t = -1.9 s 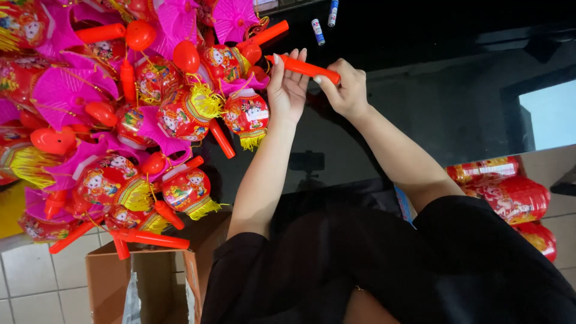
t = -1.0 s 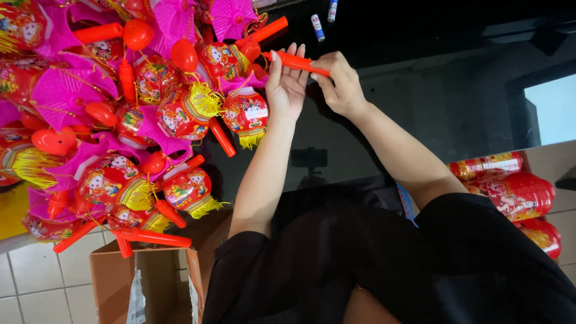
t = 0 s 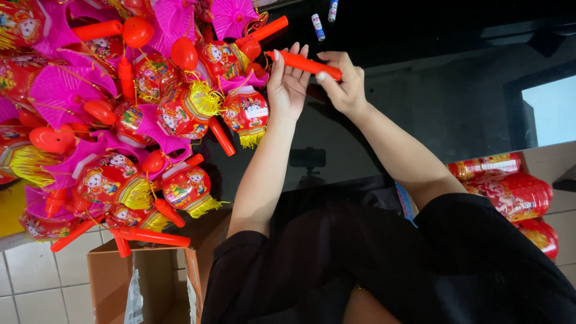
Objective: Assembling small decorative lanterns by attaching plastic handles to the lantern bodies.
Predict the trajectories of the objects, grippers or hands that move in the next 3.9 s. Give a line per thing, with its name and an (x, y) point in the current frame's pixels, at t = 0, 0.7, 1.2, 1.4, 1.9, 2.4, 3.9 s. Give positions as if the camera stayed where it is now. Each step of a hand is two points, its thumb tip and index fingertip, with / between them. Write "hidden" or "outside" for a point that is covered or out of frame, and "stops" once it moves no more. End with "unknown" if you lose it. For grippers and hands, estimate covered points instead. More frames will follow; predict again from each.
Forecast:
left hand: (276, 56)/(287, 49) (277, 55)/(287, 49) (276, 55)/(284, 49) (277, 55)/(286, 49) (278, 56)/(286, 50) (278, 55)/(289, 47) (295, 52)/(303, 63)
right hand: (319, 72)/(322, 56) (323, 68)/(321, 58) (318, 67)/(317, 62) (315, 74)/(310, 68) (306, 80)/(307, 71) (310, 79)/(314, 51) (307, 26)/(316, 26)

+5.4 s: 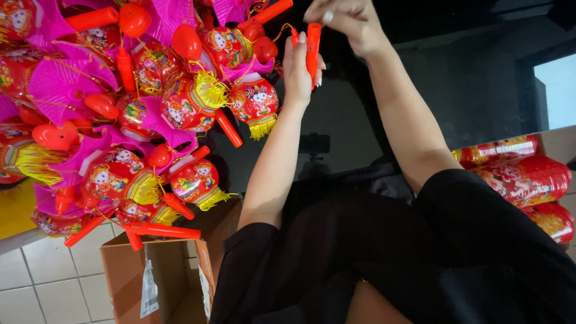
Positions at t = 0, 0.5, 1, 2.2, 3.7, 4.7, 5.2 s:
red plastic tube handle: (312, 54) (313, 55) (313, 54) (331, 57) (315, 50) (299, 42) (317, 56)
white and blue AA battery: hidden hidden (334, 11) (347, 27) hidden hidden hidden
white and blue AA battery: hidden hidden hidden hidden (333, 26) (295, 21) (308, 42)
left hand: (301, 37)/(311, 48) (303, 38)/(312, 48) (303, 38)/(313, 48) (325, 45)/(324, 53) (305, 46)/(299, 46) (280, 41)/(292, 37) (306, 32)/(307, 30)
right hand: (322, 15)/(311, 20) (331, 5)/(336, 9) (337, 1)/outside (340, 33)/(336, 30) (315, 24)/(317, 25) (290, 43)/(285, 38) (309, 65)/(307, 51)

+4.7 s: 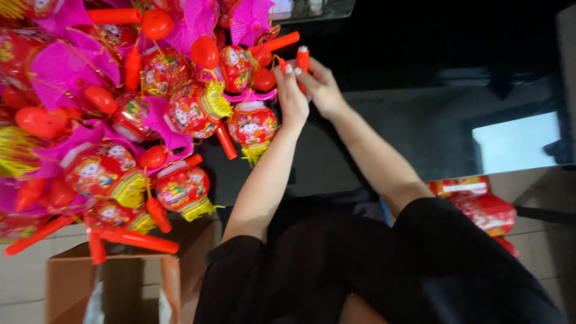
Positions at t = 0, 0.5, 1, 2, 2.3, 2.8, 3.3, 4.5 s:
red plastic tube handle: (302, 70) (317, 85) (317, 83) (317, 81) (315, 85) (318, 87) (315, 81) (324, 93)
white and blue AA battery: (303, 51) (312, 71) hidden hidden hidden hidden hidden hidden
left hand: (286, 67)/(295, 66) (310, 64)/(309, 62) (306, 68)/(302, 57) (305, 68)/(298, 53) (308, 69)/(300, 59) (306, 71)/(302, 55) (306, 67)/(306, 60) (308, 71)/(302, 56)
right hand: (295, 70)/(290, 65) (309, 91)/(308, 80) (310, 85)/(311, 67) (313, 83)/(318, 69) (306, 90)/(318, 81) (319, 77)/(310, 85) (311, 85)/(310, 83) (319, 81)/(320, 87)

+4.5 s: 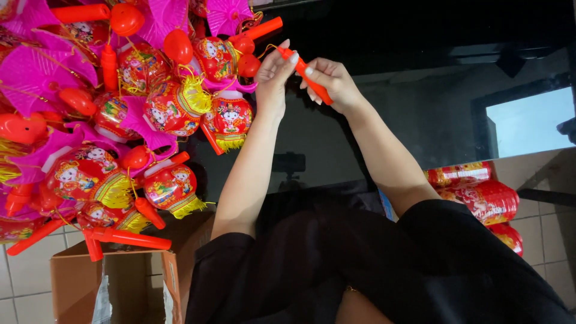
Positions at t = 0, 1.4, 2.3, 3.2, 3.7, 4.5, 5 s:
small red lantern with pink roof and yellow tassel: (229, 115) (229, 115) (229, 115) (229, 115) (229, 115) (263, 103) (301, 81)
red plastic tube handle: (312, 82) (315, 82) (316, 82) (307, 75) (311, 86) (334, 79) (350, 96)
left hand: (294, 59)/(287, 43) (296, 64)/(294, 49) (297, 63)/(290, 45) (297, 64)/(290, 48) (295, 64)/(293, 48) (353, 117)/(327, 71) (297, 125)/(265, 45)
right hand: (305, 70)/(307, 77) (304, 85)/(316, 74) (313, 65)/(313, 75) (295, 82)/(310, 72) (310, 65)/(307, 96) (344, 69)/(321, 94) (366, 83)/(345, 93)

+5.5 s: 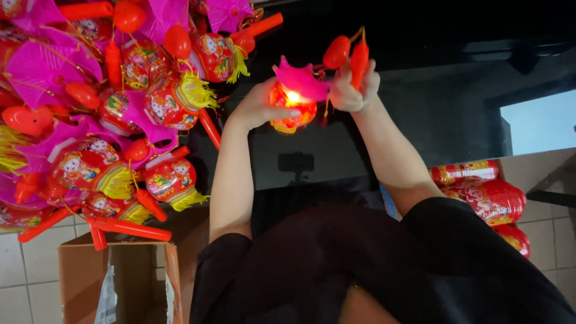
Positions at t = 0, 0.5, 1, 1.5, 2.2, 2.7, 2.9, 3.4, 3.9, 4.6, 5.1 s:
small red lantern with pink roof and yellow tassel: (292, 102) (274, 77) (279, 75) (282, 73) (289, 123) (298, 130) (294, 133) (298, 145) (302, 153) (295, 110) (283, 101)
red plastic tube handle: (358, 66) (318, 62) (318, 56) (321, 62) (313, 112) (331, 109) (337, 128) (335, 139) (340, 145) (319, 110) (314, 111)
left hand: (297, 114)/(299, 82) (262, 73)/(274, 62) (267, 72)/(277, 62) (267, 70)/(281, 72) (279, 122)/(283, 110) (302, 162)/(292, 120) (302, 167)/(288, 121) (289, 166)/(290, 120) (298, 177)/(300, 181) (282, 107)/(287, 100) (272, 104)/(282, 95)
right hand: (373, 64)/(358, 97) (329, 49)/(310, 63) (330, 45)/(312, 58) (326, 41)/(306, 50) (318, 95)/(291, 96) (325, 119)/(318, 103) (329, 136)/(327, 132) (339, 153)/(326, 137) (336, 178)/(329, 185) (320, 91)/(311, 92) (327, 105)/(324, 89)

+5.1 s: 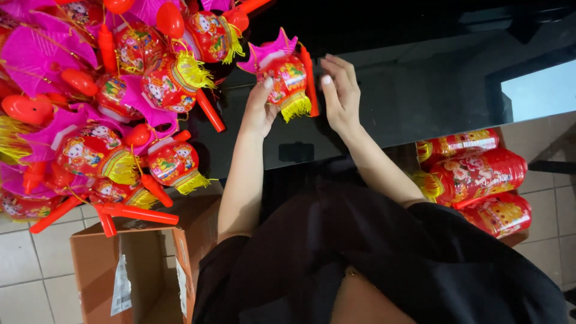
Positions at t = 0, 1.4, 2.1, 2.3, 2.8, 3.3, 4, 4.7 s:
small red lantern with pink roof and yellow tassel: (282, 78) (282, 72) (286, 77) (281, 77) (260, 80) (235, 81) stops
red plastic tube handle: (310, 84) (310, 84) (310, 84) (310, 84) (302, 70) (308, 57) (319, 49) (317, 52)
left hand: (271, 82)/(281, 74) (278, 79)/(275, 64) (283, 83)/(278, 69) (280, 78)/(276, 70) (269, 72)/(246, 73) (292, 87)/(266, 70) (296, 37)/(296, 23) (289, 35)/(297, 31)
right hand: (327, 78)/(323, 63) (320, 123)/(313, 114) (306, 110)/(286, 123) (317, 116)/(300, 129) (314, 87)/(311, 77) (311, 68)/(316, 59) (328, 49)/(328, 47) (331, 55)/(328, 48)

